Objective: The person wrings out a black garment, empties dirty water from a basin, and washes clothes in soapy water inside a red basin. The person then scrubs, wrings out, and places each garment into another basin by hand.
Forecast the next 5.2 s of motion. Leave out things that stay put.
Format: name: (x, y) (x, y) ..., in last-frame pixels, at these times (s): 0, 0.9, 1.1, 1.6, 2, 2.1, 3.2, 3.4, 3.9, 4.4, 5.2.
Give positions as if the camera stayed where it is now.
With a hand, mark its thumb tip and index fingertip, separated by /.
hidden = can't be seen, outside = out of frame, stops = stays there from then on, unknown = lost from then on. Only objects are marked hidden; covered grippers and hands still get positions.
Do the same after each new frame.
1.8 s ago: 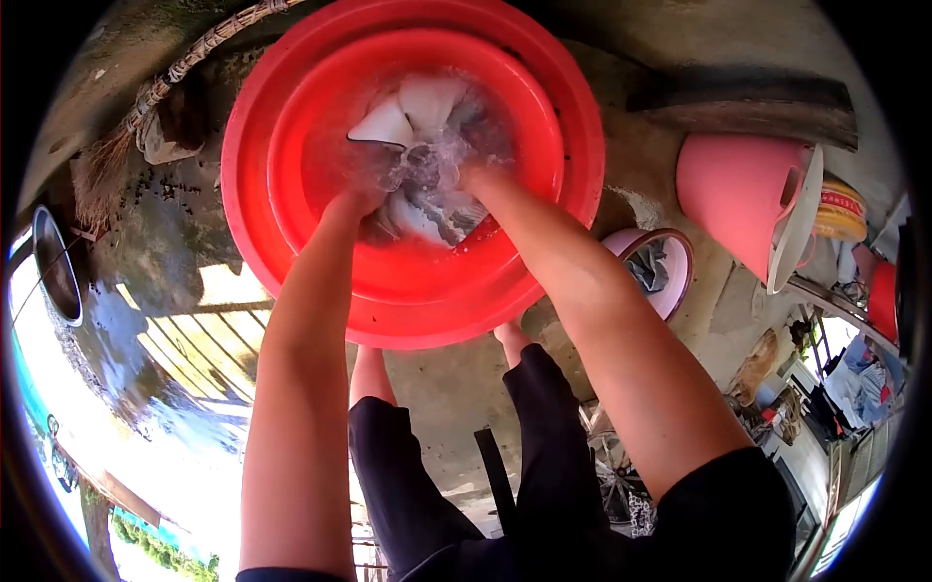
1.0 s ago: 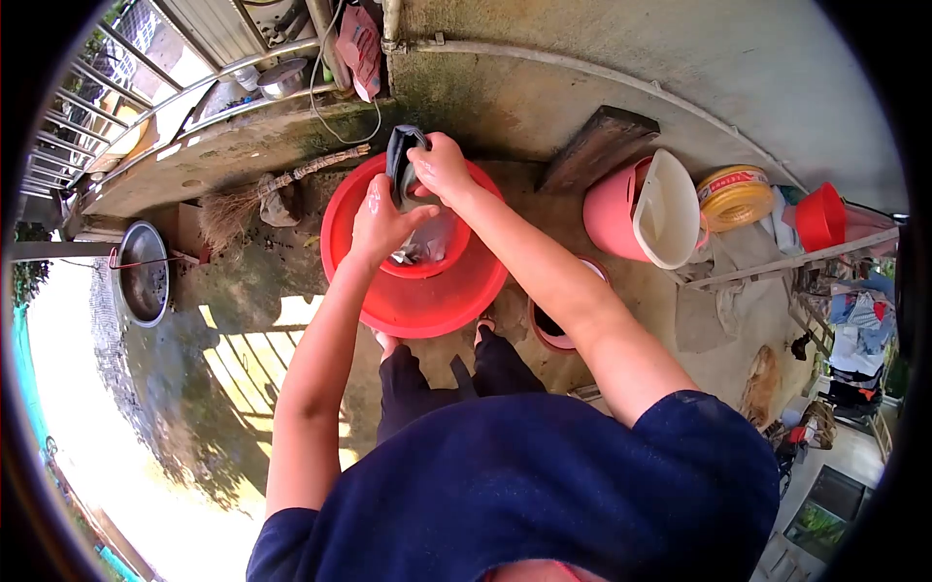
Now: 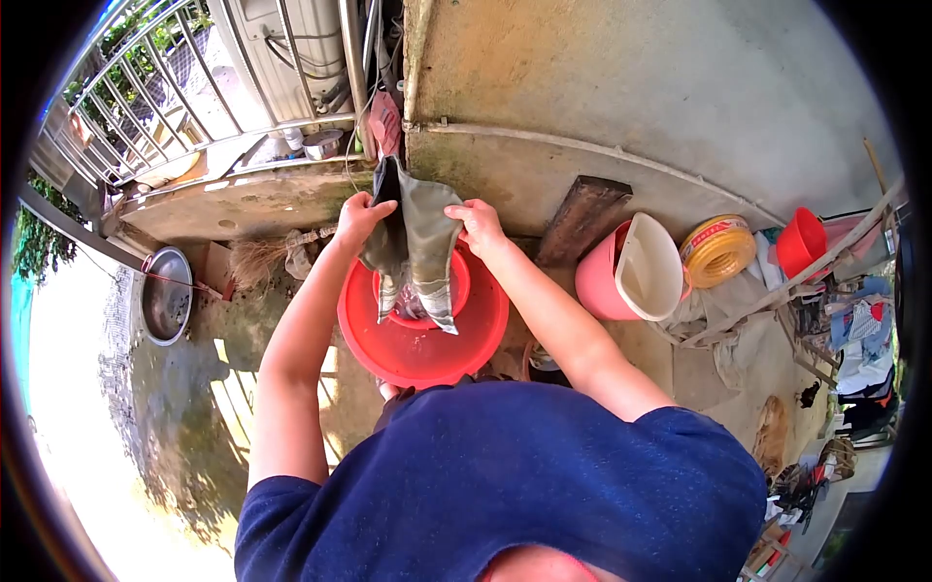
dark grey garment: (412, 233) (425, 236) (433, 245) (429, 240) (429, 235) (434, 249) (429, 239) (439, 235) (420, 209) (443, 197) (462, 241)
left hand: (391, 202)/(373, 211) (424, 210)/(424, 208) (429, 231)/(435, 220) (387, 227)/(383, 222) (395, 202)/(389, 196) (408, 210)/(403, 207) (431, 220)/(444, 223) (443, 219)/(446, 223) (442, 203)/(443, 199) (441, 185)/(451, 187) (472, 286)/(455, 269)
right hand: (447, 209)/(456, 203) (440, 259)/(424, 244) (467, 223)/(449, 194) (449, 196)/(451, 190) (459, 199)/(463, 196) (462, 206)/(467, 208) (459, 251)/(457, 244) (469, 254)/(468, 244) (455, 251)/(454, 229) (453, 216)/(438, 234) (468, 236)/(473, 240)

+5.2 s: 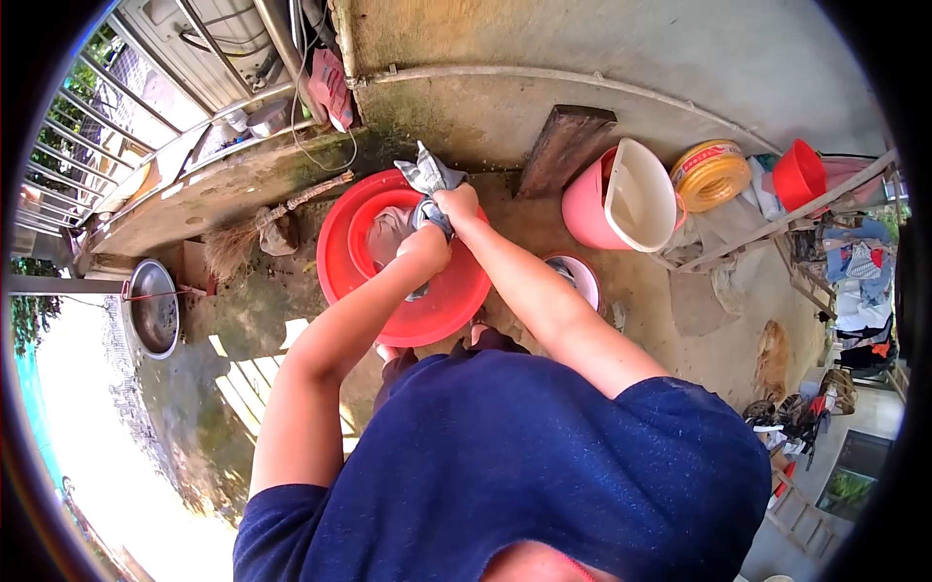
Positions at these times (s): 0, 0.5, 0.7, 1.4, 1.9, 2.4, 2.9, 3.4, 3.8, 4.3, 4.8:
dark grey garment: (430, 201) (380, 255) (382, 259) (414, 262) (365, 265) (386, 258) (393, 273) (367, 230) (406, 167) (401, 145) (367, 215)
left hand: (447, 250)/(426, 233) (403, 242)/(388, 220) (402, 254)/(391, 228) (435, 261)/(435, 244) (393, 242)/(394, 224) (419, 249)/(425, 221) (431, 246)/(420, 183) (369, 213)/(363, 189) (311, 179)/(332, 161) (403, 219)/(400, 197) (353, 214)/(375, 208)
right hand: (436, 194)/(443, 197) (409, 237)/(420, 231) (401, 252)/(410, 238) (412, 209)/(408, 195) (391, 171)/(392, 174) (400, 185)/(403, 181) (419, 163)/(400, 187) (359, 271)/(375, 205) (469, 118)/(445, 118) (408, 109)/(414, 113) (320, 264)/(332, 236)

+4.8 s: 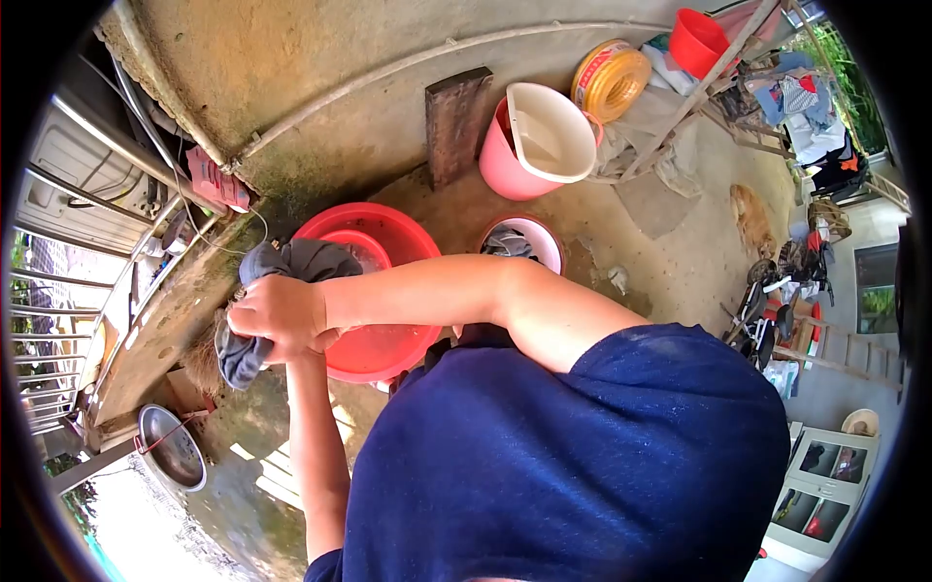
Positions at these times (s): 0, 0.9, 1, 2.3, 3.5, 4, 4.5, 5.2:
dark grey garment: (280, 291) (285, 252) (288, 252) (439, 198) (503, 252) stops
left hand: (276, 291)/(293, 275) (363, 309)/(354, 308) (368, 308)/(361, 301) (379, 312)/(373, 308) (417, 345)/(415, 347) (347, 307)/(347, 305) (331, 281)/(344, 278) (351, 293)/(332, 293)
right hand: (257, 358)/(253, 331) (233, 239)/(242, 243) (242, 241)/(248, 244) (460, 180)/(466, 171) (452, 283)/(449, 279) (375, 294)/(372, 284) (327, 297)/(325, 290) (363, 260)/(349, 251)

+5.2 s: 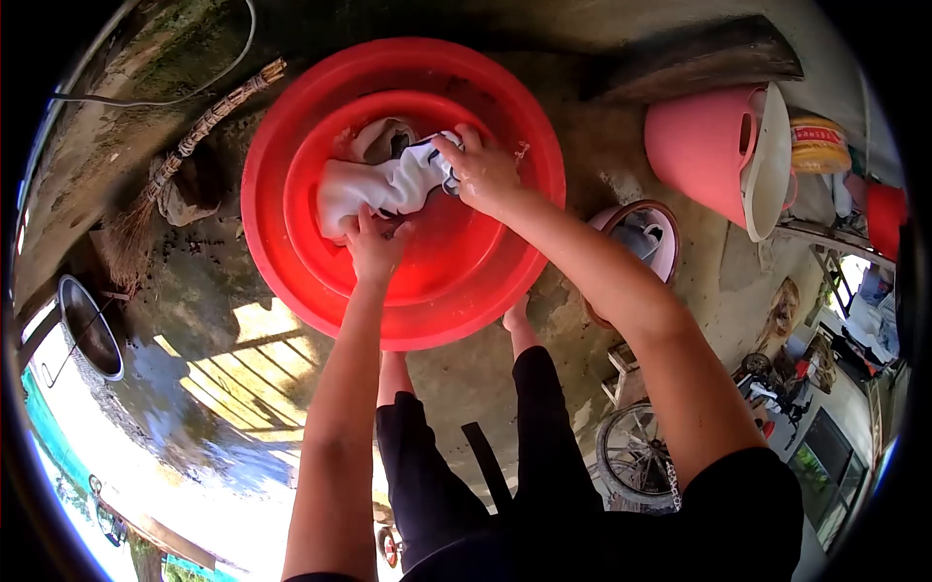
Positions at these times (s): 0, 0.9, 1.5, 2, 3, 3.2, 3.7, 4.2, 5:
white garment with dark trim: (387, 180) (370, 205) (395, 178) (398, 227) (412, 166) (398, 178) (390, 231) (391, 168) (284, 483)
left hand: (401, 226)/(360, 205) (342, 206)/(364, 198) (388, 212)/(374, 199) (343, 187)/(368, 182) (374, 198)/(366, 189) (374, 215)/(375, 208) (357, 241)/(360, 218) (397, 208)/(386, 196) unknown
right hand: (459, 180)/(440, 150) (352, 280)/(359, 271) (410, 222)/(397, 181) (374, 298)/(362, 283) (412, 216)/(403, 194) (403, 218)/(395, 194) (485, 245)/(466, 210) (435, 208)/(431, 199) (561, 575)/(612, 519)

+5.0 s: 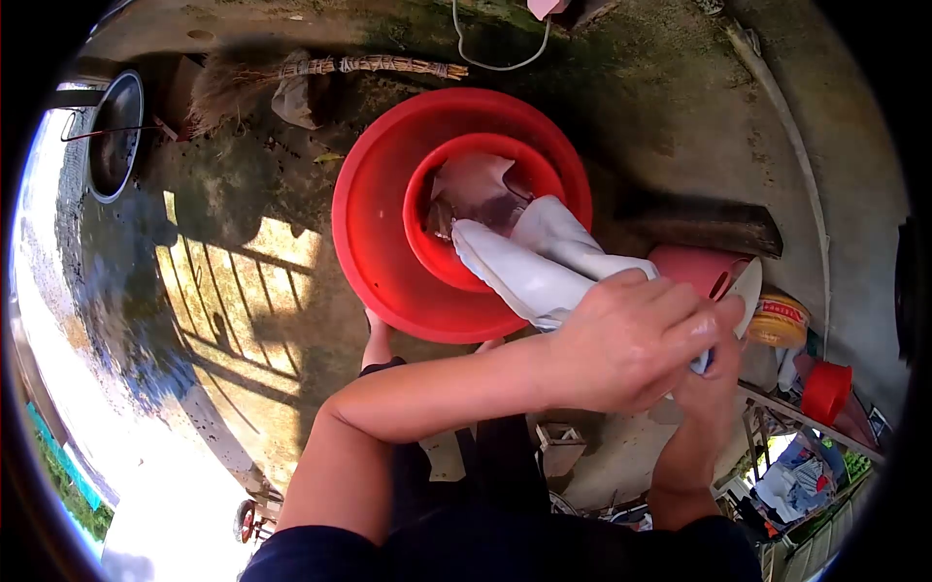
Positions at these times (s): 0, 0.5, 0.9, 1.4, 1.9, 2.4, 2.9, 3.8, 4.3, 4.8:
white garment with dark trim: (546, 265) (495, 203) (488, 215) (571, 279) (497, 198) (515, 209) (682, 338) (816, 386) (760, 502) (681, 412)
left hand: (663, 353)/(708, 302) (453, 258)/(452, 241) (454, 260)/(448, 253) (454, 261)/(444, 258) (455, 263)/(444, 260) (470, 267)/(453, 232) (577, 279)/(577, 231) (816, 353)/(860, 290) unknown
right hand: (641, 346)/(667, 295) (470, 226)/(474, 217) (493, 226)/(491, 221) (681, 322)/(679, 282) (470, 213)/(473, 201) (532, 204)/(527, 199) (787, 444)/(776, 398) (753, 444)/(862, 376) unknown

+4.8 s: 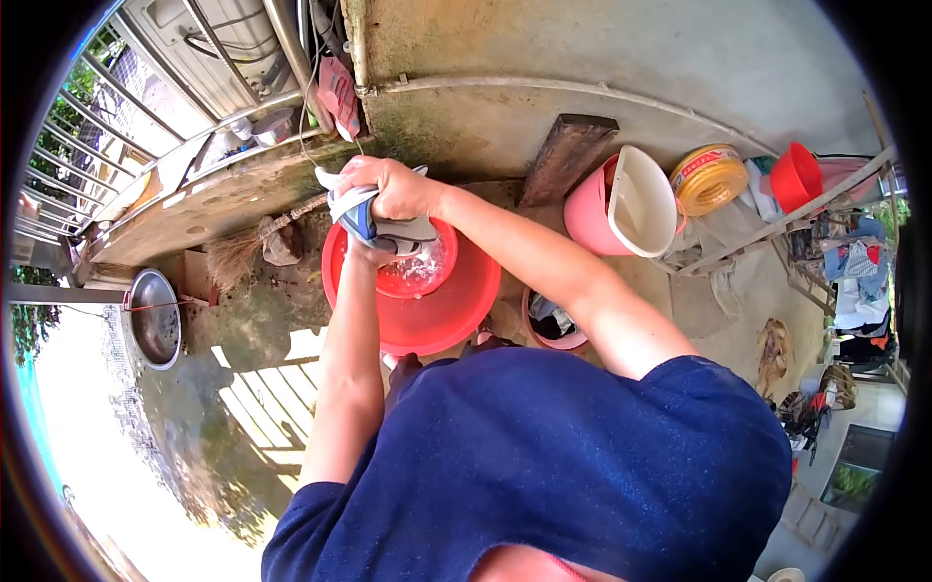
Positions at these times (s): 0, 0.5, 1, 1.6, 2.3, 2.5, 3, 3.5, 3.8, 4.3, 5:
white garment with dark trim: (376, 215) (413, 203) (407, 183) (401, 224) (416, 215) (428, 237) (396, 243) (407, 228) (427, 241) (441, 200) (432, 257)
left hand: (357, 197)/(394, 193) (330, 182)/(375, 158) (373, 181)/(372, 161) (386, 165)/(393, 154) (423, 192)/(426, 170) (435, 213)/(446, 189) (442, 204)/(432, 171) (419, 174)/(417, 153) (452, 199)/(434, 166) (438, 186)/(421, 177) (443, 252)/(440, 246)
right hand: (368, 209)/(340, 199) (467, 177)/(447, 177) (418, 135)/(411, 138) (393, 206)/(391, 140) (430, 172)/(394, 135) (443, 181)/(397, 186) (457, 210)/(465, 206) (411, 171)/(376, 162) (448, 143)/(441, 136) (442, 221)/(455, 228) (444, 210)/(414, 221)

